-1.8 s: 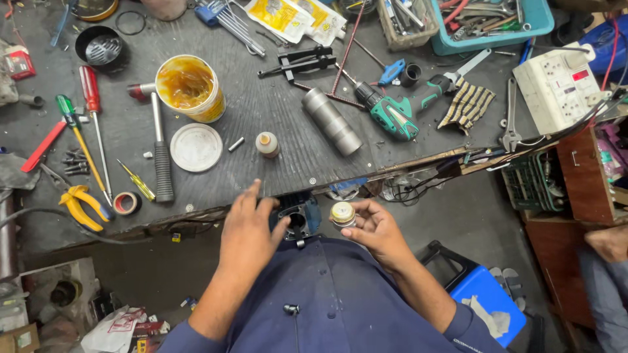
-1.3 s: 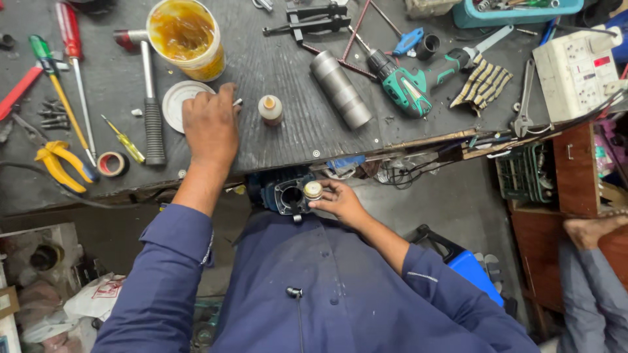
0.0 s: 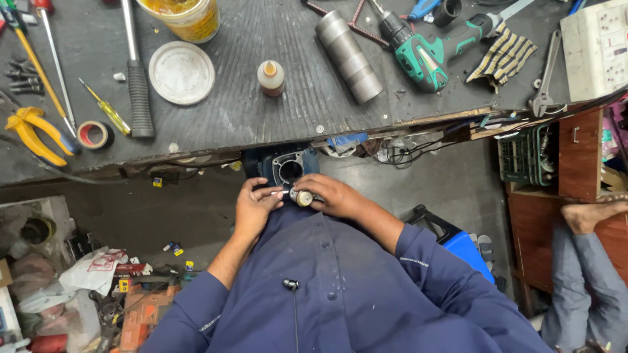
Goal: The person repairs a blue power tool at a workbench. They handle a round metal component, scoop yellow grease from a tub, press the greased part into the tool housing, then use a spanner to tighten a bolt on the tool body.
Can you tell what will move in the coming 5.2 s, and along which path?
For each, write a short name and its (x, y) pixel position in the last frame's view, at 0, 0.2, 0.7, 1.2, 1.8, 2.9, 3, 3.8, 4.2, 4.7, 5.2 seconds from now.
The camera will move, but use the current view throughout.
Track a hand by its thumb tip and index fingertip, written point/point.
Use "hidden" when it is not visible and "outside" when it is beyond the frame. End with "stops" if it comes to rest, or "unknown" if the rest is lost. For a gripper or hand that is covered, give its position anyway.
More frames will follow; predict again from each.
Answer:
small metal piston: (303, 198) (300, 198) (298, 196) (297, 192) (294, 190) (294, 179) (295, 177) (296, 182) (295, 190) (291, 178) (294, 193)
left hand: (279, 194)/(267, 180) (277, 194)/(265, 181) (278, 195)/(266, 183) (283, 188)/(278, 188) (282, 188)/(285, 184) (282, 172)/(293, 163) (283, 171)/(293, 163) (282, 177)/(296, 176) (282, 182)/(292, 174) (281, 183)/(288, 173) (288, 204)/(289, 185)
right hand: (309, 204)/(296, 188) (307, 204)/(293, 190) (307, 202)/(292, 188) (305, 199)/(292, 184) (307, 194)/(300, 176) (311, 187)/(300, 176) (313, 184)/(303, 174) (313, 187)/(303, 182) (315, 188)/(303, 186) (313, 186)/(299, 179) (311, 198)/(301, 191)

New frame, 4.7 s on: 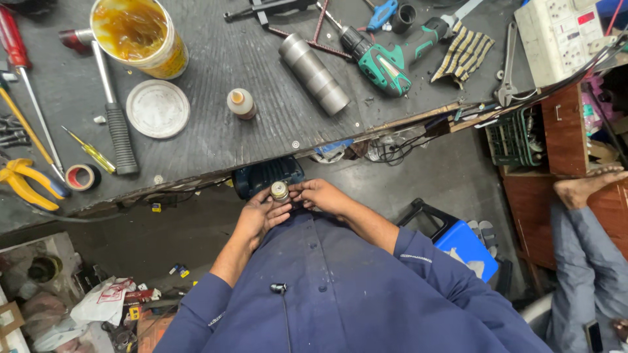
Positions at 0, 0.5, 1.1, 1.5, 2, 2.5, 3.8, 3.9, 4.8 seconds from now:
small metal piston: (280, 191) (285, 205) (280, 188) (275, 177) hidden hidden hidden hidden hidden
small oil squeeze bottle: (241, 103) (241, 103) (241, 103) (241, 103) (241, 103) (241, 103) (270, 186) (278, 197) (304, 206)
steel cylinder sleeve: (314, 75) (314, 75) (314, 75) (314, 75) (314, 75) (314, 75) (371, 204) (374, 213) (361, 195)
left hand: (270, 197)/(277, 186) (280, 216)/(279, 197) (280, 200)/(273, 186) (277, 188)/(270, 176) (263, 172)/(256, 167) (262, 178)/(248, 160) (259, 198)/(262, 159) (263, 210)/(273, 170) (287, 213)/(305, 192)
right hand: (302, 196)/(288, 191) (302, 208)/(292, 202) (302, 204)/(288, 195) (294, 197)/(282, 183) (289, 177)/(291, 160) (293, 189)/(288, 158) (346, 189)/(359, 177) (351, 193)/(365, 186) (366, 191)/(369, 175)

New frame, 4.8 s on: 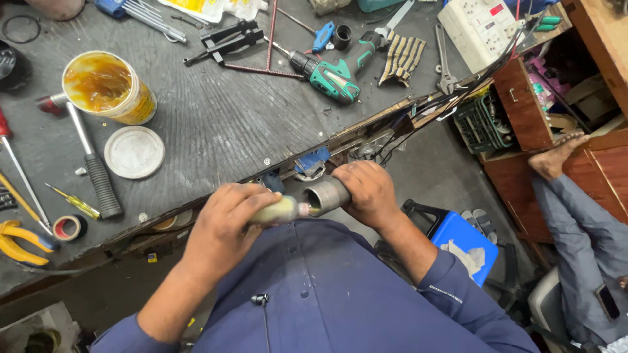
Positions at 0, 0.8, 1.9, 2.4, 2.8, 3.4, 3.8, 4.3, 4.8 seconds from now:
small metal piston: hidden hidden (256, 195) (274, 224) (277, 226) (277, 227) hidden hidden hidden
small oil squeeze bottle: (278, 209) (269, 206) (198, 129) stops
steel cylinder sleeve: (332, 193) (329, 191) (332, 209) (318, 218) (316, 226) (308, 229) (298, 234) (309, 245) (293, 252)
left hand: (263, 219)/(274, 195) (268, 217)/(264, 191) (263, 222)/(241, 198) (273, 230)/(272, 209) (268, 226)/(271, 211) (271, 228)/(271, 211) (273, 229)/(274, 212) (273, 232)/(278, 217) (263, 224)/(263, 220)
right hand: (338, 190)/(335, 174) (330, 192)/(331, 171) (335, 225)/(328, 197) (325, 230)/(316, 207) (322, 240)/(311, 215) (316, 244)/(307, 218) (300, 250)/(295, 218) (288, 249)/(301, 236) (271, 234)/(271, 244)

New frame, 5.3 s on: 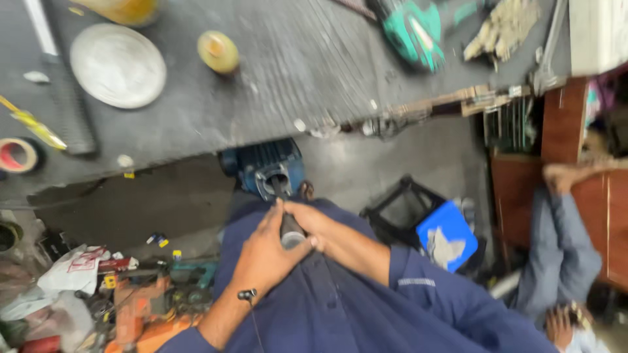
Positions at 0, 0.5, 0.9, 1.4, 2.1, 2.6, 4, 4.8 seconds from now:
steel cylinder sleeve: (289, 226) (279, 216) (280, 215) (286, 236) (282, 235) (279, 219) (286, 236) (286, 227)
left hand: (313, 242)/(273, 200) (299, 239)/(263, 203) (300, 236)/(273, 208) (307, 242)/(278, 217) (293, 234)/(276, 212) (293, 222)/(271, 203) (288, 238)/(282, 222) (289, 237)/(282, 220)
right hand: (279, 203)/(273, 216) (269, 200)/(267, 206) (268, 197)/(266, 212) (271, 213)/(269, 222) (273, 210)/(269, 217) (261, 190)/(262, 204) (265, 214)/(267, 220) (265, 214)/(272, 219)

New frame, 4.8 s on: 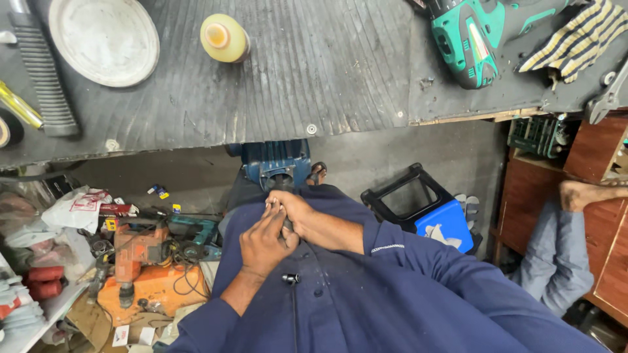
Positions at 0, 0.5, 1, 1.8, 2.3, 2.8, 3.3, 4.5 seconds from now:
steel cylinder sleeve: (285, 216) (286, 218) (286, 218) (289, 219) (289, 220) (292, 215) (291, 209) (283, 198)
left hand: (286, 228)/(281, 209) (286, 226)/(281, 206) (287, 226)/(282, 204) (286, 229)/(283, 206) (287, 229)/(284, 207) (288, 224)/(285, 200) (288, 212)/(285, 193) (286, 203)/(284, 184)
right hand: (265, 197)/(272, 204) (264, 197)/(270, 201) (262, 193)/(268, 199) (266, 196)/(271, 202) (267, 196)/(271, 202) (265, 187)/(268, 194) (278, 187)/(274, 191) (268, 182)/(264, 187)

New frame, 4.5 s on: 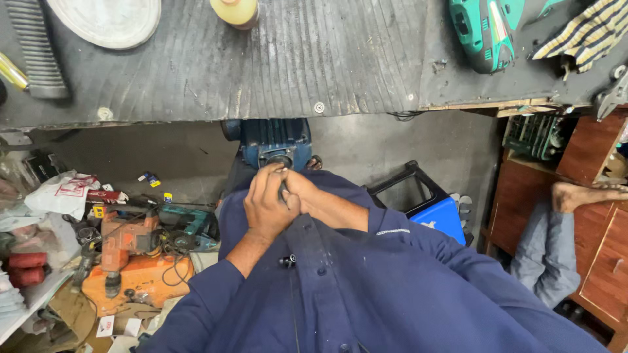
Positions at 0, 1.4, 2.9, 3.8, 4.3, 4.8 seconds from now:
steel cylinder sleeve: (282, 186) (282, 185) (293, 246) (433, 200) (449, 164) (505, 79)
blue power tool body: (273, 142) (274, 152) (243, 216) (226, 130) (253, 113) (288, 6)
left hand: (285, 190)/(284, 171) (231, 106)/(220, 105) (180, 179)/(180, 184) (194, 174)/outside (209, 182)/(71, 29) (233, 135)/outside
right hand: (266, 170)/(262, 175) (300, 113)/(290, 114) (271, 178)/(254, 185) (362, 63)/(323, 43) (396, 44)/(386, 26) (538, 27)/(531, 13)

